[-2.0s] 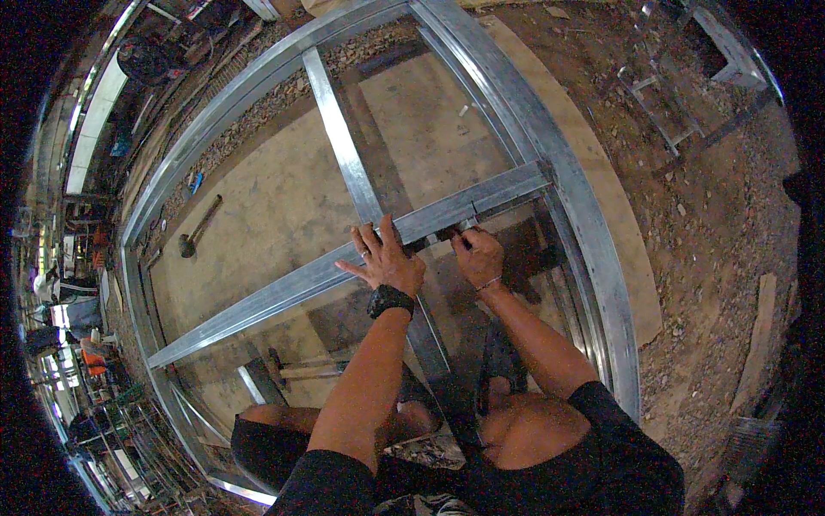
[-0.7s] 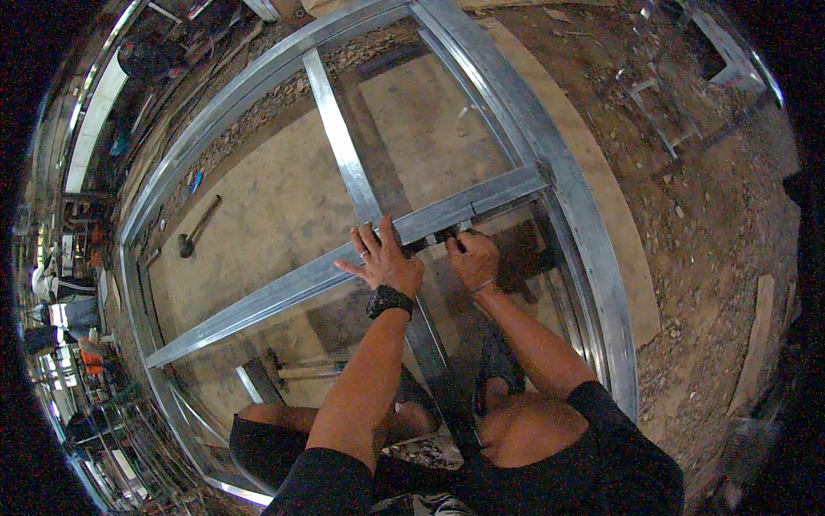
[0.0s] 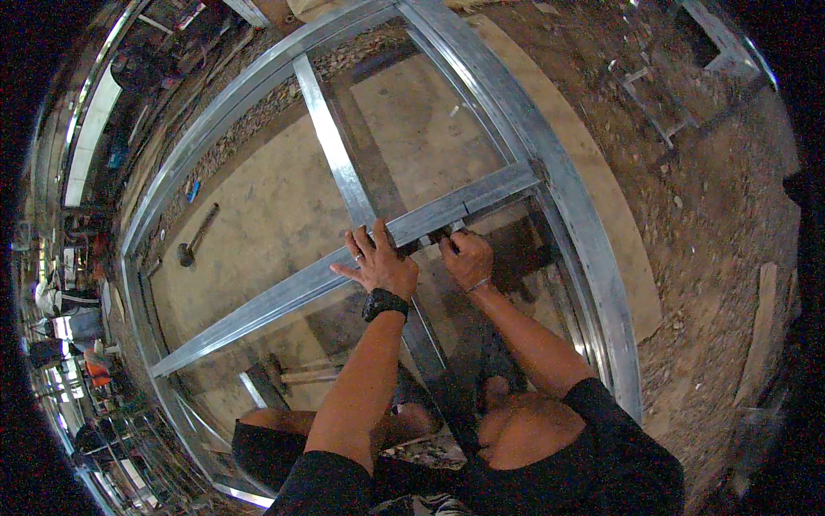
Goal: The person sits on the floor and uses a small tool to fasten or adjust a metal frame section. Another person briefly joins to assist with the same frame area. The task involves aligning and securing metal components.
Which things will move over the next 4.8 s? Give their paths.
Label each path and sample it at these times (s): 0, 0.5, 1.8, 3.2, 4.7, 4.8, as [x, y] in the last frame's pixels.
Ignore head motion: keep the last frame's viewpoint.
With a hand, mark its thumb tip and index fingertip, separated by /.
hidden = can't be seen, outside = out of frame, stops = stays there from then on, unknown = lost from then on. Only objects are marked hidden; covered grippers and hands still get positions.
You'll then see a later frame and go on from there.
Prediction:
left hand: [401, 263]/[379, 224] [401, 266]/[378, 224] [402, 262]/[377, 222] [403, 258]/[378, 224] [402, 260]/[370, 223] [402, 259]/[360, 225]

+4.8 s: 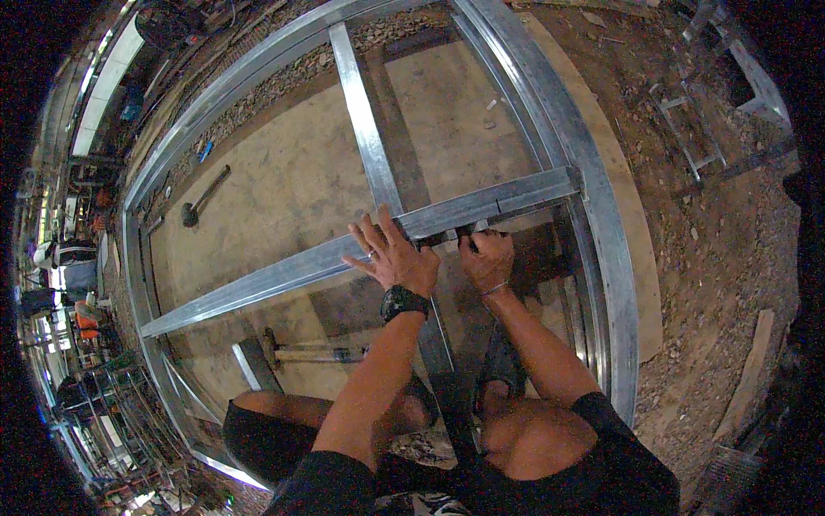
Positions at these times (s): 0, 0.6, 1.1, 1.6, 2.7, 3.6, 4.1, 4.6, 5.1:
small black and silver metal latch: [472, 228] [471, 228] [469, 229] [473, 228] [475, 228] [475, 228] [478, 226] [435, 233] [468, 227]
right hand: [460, 238]/[472, 244] [459, 239]/[470, 244] [458, 239]/[468, 246] [464, 238]/[475, 246] [469, 235]/[479, 244] [470, 235]/[480, 244] [457, 246]/[466, 246] [430, 243]/[440, 244] [451, 240]/[459, 242]

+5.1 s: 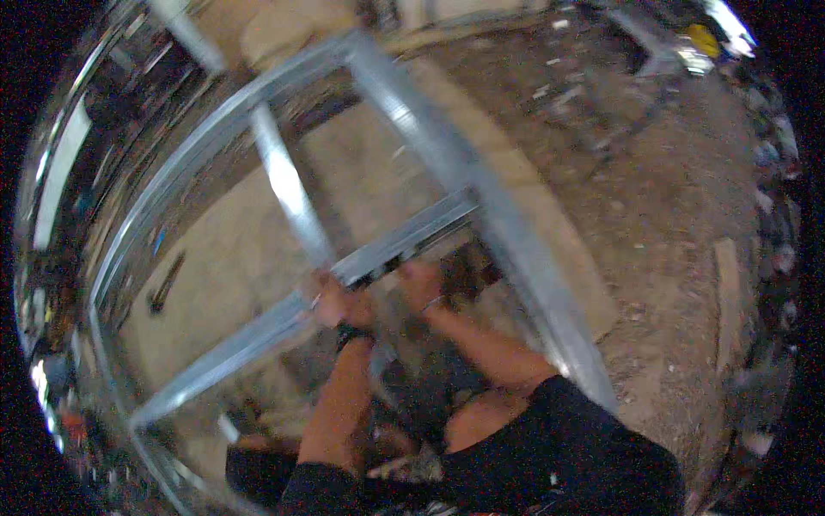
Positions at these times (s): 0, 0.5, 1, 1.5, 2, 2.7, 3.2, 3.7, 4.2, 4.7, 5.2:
left hand: [352, 292]/[317, 273] [364, 288]/[327, 261] stops
right hand: [388, 275]/[396, 275] [405, 264]/[414, 263] [406, 266]/[413, 262] [405, 270]/[411, 263] [403, 266]/[410, 266] [406, 265]/[413, 265] [407, 266]/[412, 264] [408, 266]/[415, 262] [409, 266]/[416, 262] [408, 268]/[414, 262] [405, 272]/[410, 265]

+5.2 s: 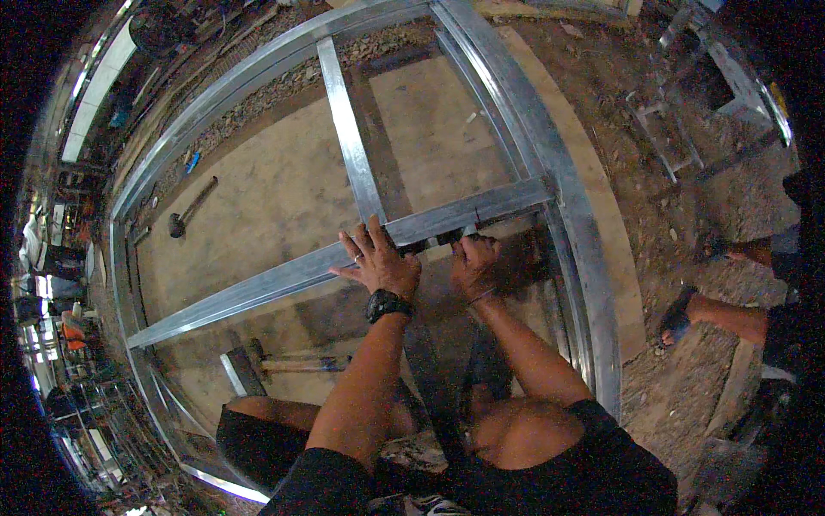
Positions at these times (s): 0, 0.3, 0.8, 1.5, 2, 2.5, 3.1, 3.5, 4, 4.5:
small black and silver metal latch: [460, 233] [459, 234] [459, 234] [461, 231] [465, 227] [472, 228] [465, 227] [466, 228] [468, 236] [466, 269]

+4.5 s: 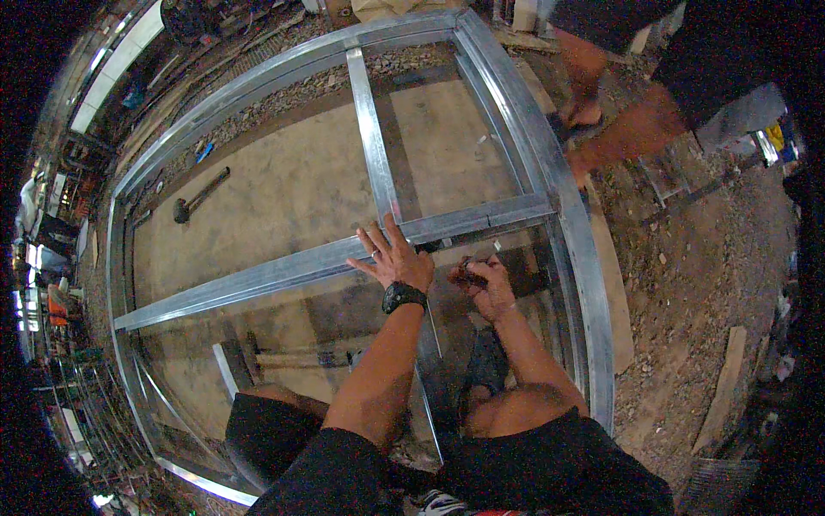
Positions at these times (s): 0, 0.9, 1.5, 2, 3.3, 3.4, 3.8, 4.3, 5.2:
small black and silver metal latch: [470, 275] [453, 262] [452, 252] [447, 256] [446, 252] [462, 251] [450, 242] [439, 242] [472, 243]
left hand: [420, 257]/[386, 216] [426, 275]/[381, 254] [432, 281]/[417, 255] [432, 284]/[422, 258] [436, 271]/[419, 256] [467, 270]/[447, 259] [421, 244]/[439, 247] [456, 259]/[415, 252] [457, 242]/[435, 246]
right hand: [472, 263]/[477, 260] [443, 251]/[447, 252] [444, 242]/[453, 239] [438, 246]/[443, 243] [438, 239]/[442, 249] [457, 241]/[462, 249] [444, 242]/[464, 253] [450, 242]/[447, 243] [464, 256]/[467, 250]

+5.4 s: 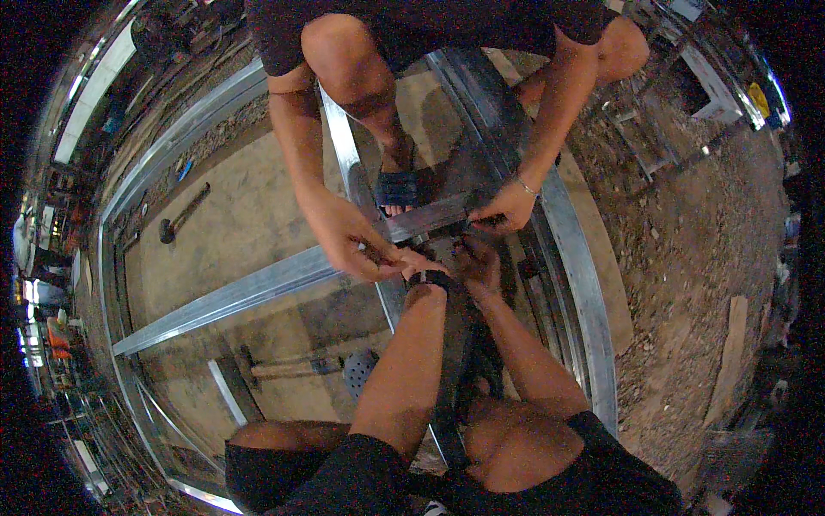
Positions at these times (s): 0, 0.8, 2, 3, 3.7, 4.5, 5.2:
small black and silver metal latch: [449, 232] [450, 224] [428, 233] [427, 232] [433, 227] [455, 229] [407, 226]
left hand: [426, 230]/[416, 238] [401, 232]/[404, 233] [397, 238]/[409, 230] [433, 263]/[401, 243] [396, 226]/[403, 223] [393, 230]/[407, 223] [405, 235]/[388, 239]
right hand: [461, 249]/[465, 240] [580, 277]/[592, 268] [583, 274]/[589, 271] [584, 270]/[591, 268] [575, 275]/[589, 278] [584, 278]/[595, 279] [570, 264]/[579, 267]

